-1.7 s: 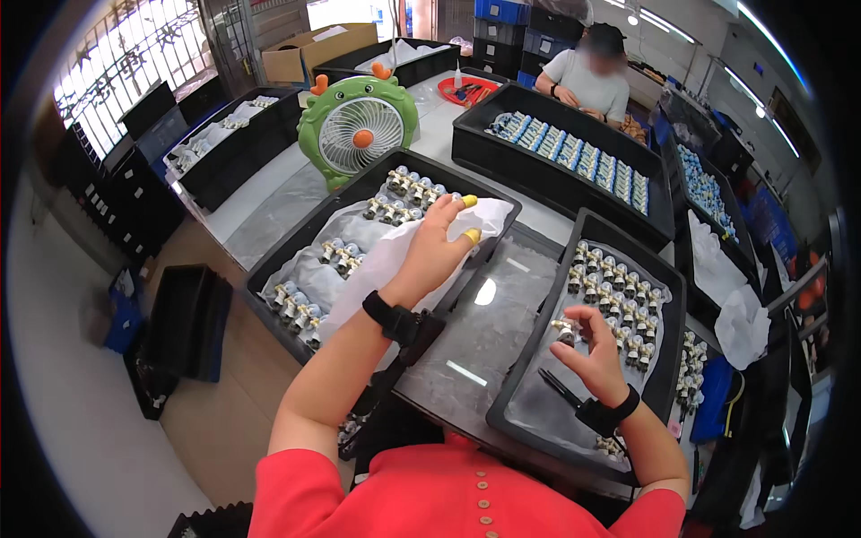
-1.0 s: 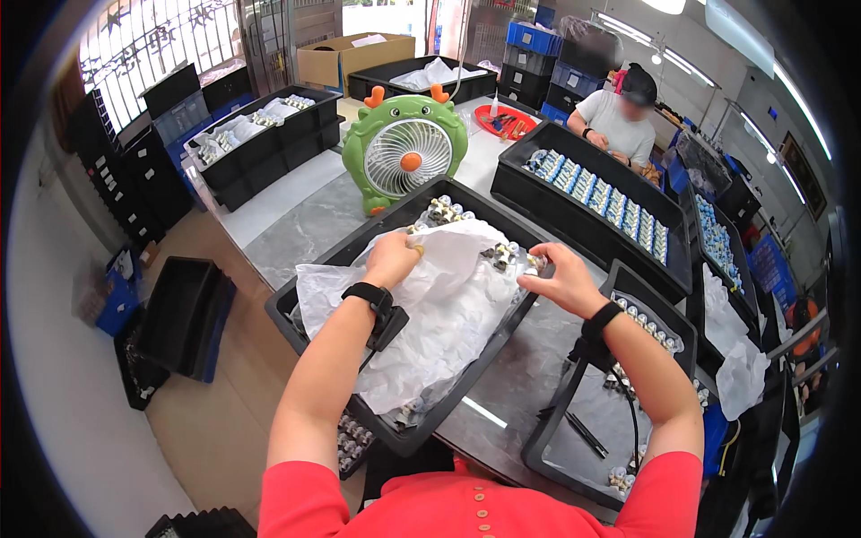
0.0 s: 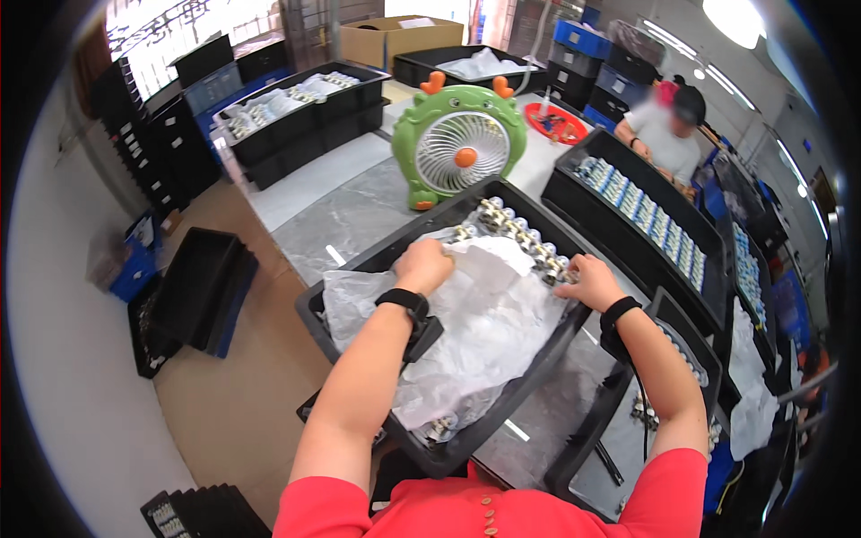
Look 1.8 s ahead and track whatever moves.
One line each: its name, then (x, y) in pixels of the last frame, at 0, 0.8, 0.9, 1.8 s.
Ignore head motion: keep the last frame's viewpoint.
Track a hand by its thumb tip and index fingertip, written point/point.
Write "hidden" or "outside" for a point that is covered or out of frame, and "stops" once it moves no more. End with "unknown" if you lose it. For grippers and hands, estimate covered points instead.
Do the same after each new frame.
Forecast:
white tissue paper sheet: (464, 327) (458, 322) (455, 318) (448, 337)
small white and gold figurine: (568, 274) (580, 287) stops
left hand: (451, 259)/(439, 258) (449, 257)/(441, 253) (452, 257)/(442, 252) (486, 308)/(513, 269)
right hand: (560, 294)/(574, 273) (505, 306)/(497, 269) (505, 305)/(500, 262) (497, 366)/(494, 326)

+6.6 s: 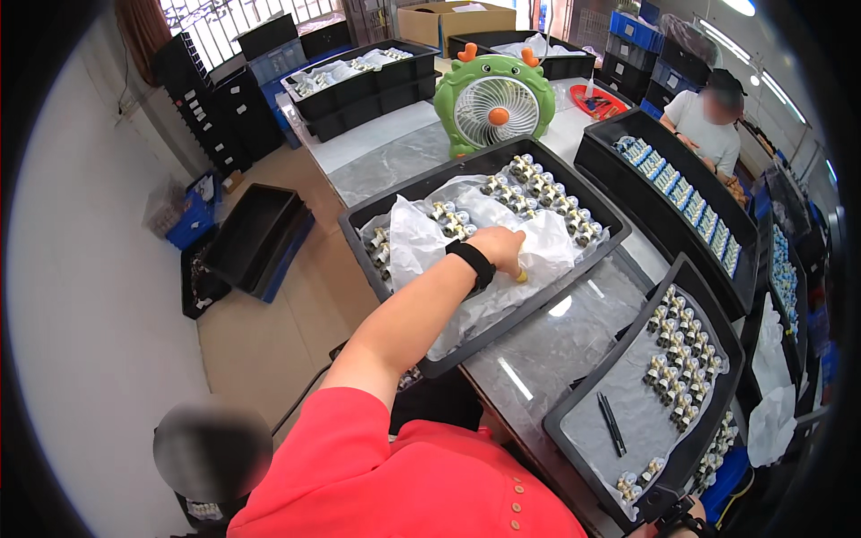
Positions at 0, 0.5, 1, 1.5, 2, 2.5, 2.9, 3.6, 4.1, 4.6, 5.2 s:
left hand: (520, 280)/(515, 246) (518, 279)/(514, 245) (517, 282)/(510, 249) (516, 287)/(509, 245) (518, 290)/(509, 245) (521, 291)/(510, 248) (523, 289)/(509, 247) (539, 250)/(516, 231) (507, 211)/(502, 207) (541, 223)/(534, 212) (589, 391)/(608, 366)

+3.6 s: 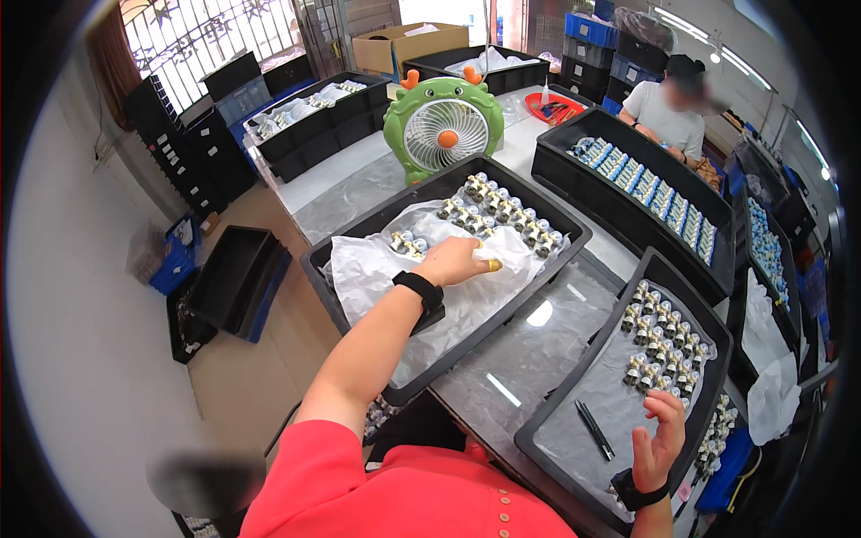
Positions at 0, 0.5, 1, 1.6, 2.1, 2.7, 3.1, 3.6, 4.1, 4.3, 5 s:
left hand: (498, 267)/(476, 251) (465, 233)/(460, 229) (497, 241)/(489, 230) (557, 403)/(576, 376) (515, 349)/(530, 338) (447, 231)/(462, 229) (449, 234)/(466, 229) (448, 238)/(467, 229) (447, 260)/(460, 237) (446, 258)/(461, 235) (457, 261)/(471, 236)
right hand: (634, 427)/(650, 402) (632, 422)/(646, 400) (628, 421)/(639, 405) (625, 393)/(634, 373) (618, 379)/(630, 353) (617, 384)/(629, 355) (618, 388)/(629, 360) unknown

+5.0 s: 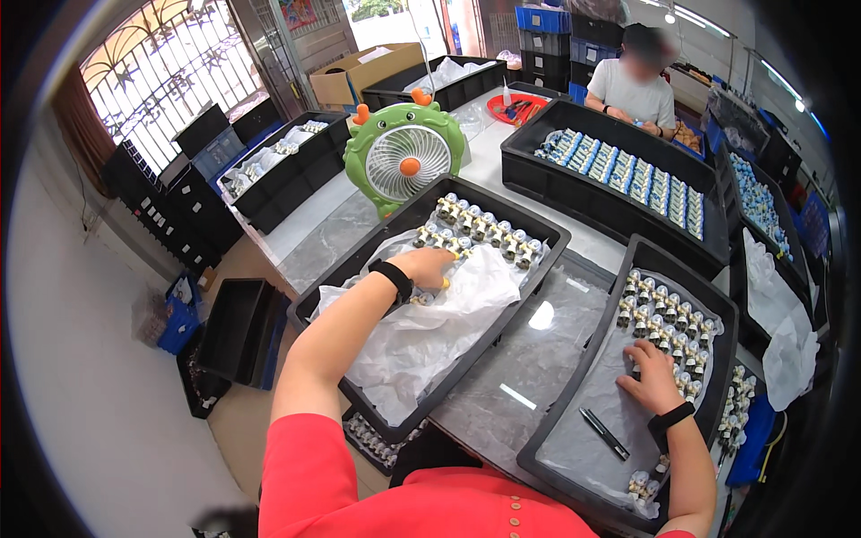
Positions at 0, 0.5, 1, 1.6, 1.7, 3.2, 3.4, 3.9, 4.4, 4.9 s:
small white and gold figurine: (635, 364) (635, 364) (635, 364) (633, 361) (635, 363) (607, 371) (611, 371) (607, 382) stops
left hand: (440, 287)/(452, 258) (482, 275)/(491, 246) (575, 436)/(602, 424) (606, 425)/(616, 421) (607, 422)/(615, 417) (599, 378)/(604, 344) (595, 364)/(612, 347) (590, 354)/(616, 364) (588, 355)/(618, 363) (594, 350)/(618, 360)
right hand: (622, 383)/(630, 351) (622, 382)/(629, 351) (621, 380)/(628, 350) (628, 376)/(632, 346) (630, 374)/(634, 347) (591, 401)/(619, 340) (591, 404)/(627, 336) (580, 412)/(625, 340) (576, 422)/(628, 339) (583, 413)/(621, 343)

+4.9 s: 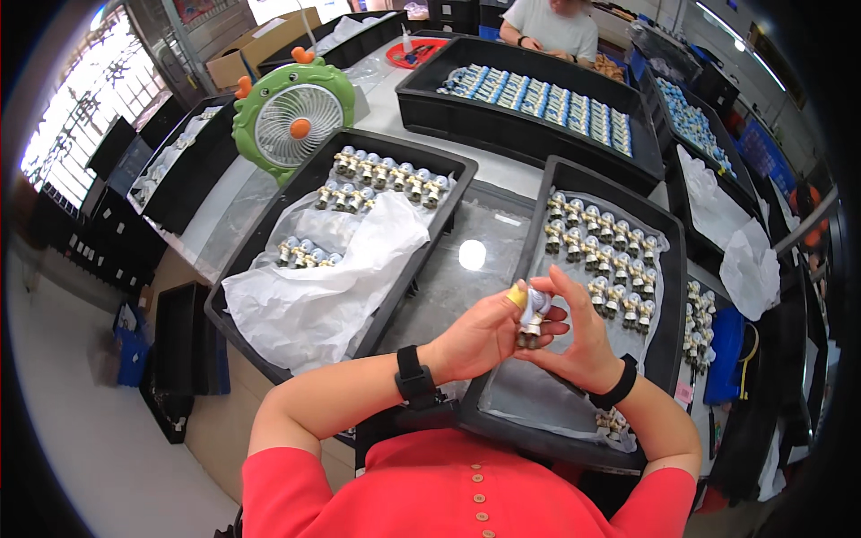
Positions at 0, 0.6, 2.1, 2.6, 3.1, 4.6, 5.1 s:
white tissue paper sheet: (330, 286) (330, 286) (337, 301) (345, 276) (353, 271) (357, 279) (355, 280)
small white and gold figurine: (533, 317) (529, 310) (551, 293) (549, 294) hidden (550, 275) (397, 228)
left hand: (519, 283)/(553, 290) (556, 314)/(542, 275) (393, 269)/(407, 240) (341, 224)/(345, 200) (320, 219)/(324, 202) (359, 249)/(345, 203) (361, 253)/(348, 201)
right hand: (524, 353)/(549, 271) (532, 345)/(539, 289) (551, 320)/(559, 263) (548, 320)/(557, 265) unknown

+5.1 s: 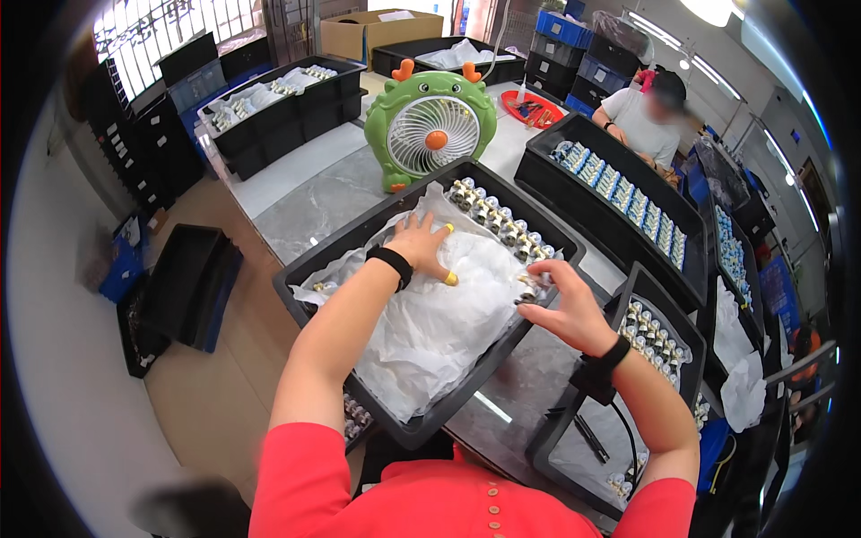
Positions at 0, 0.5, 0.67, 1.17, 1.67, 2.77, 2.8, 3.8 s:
small white and gold figurine: (533, 288) (502, 303) (504, 305) (509, 304) (508, 309) stops
right hand: (529, 310)/(538, 271) (499, 324)/(505, 290) (501, 329)/(509, 295) (508, 324)/(514, 291) (507, 330)/(515, 295) (522, 308)/(529, 290) (525, 306)/(531, 290) (599, 401)/(602, 381)

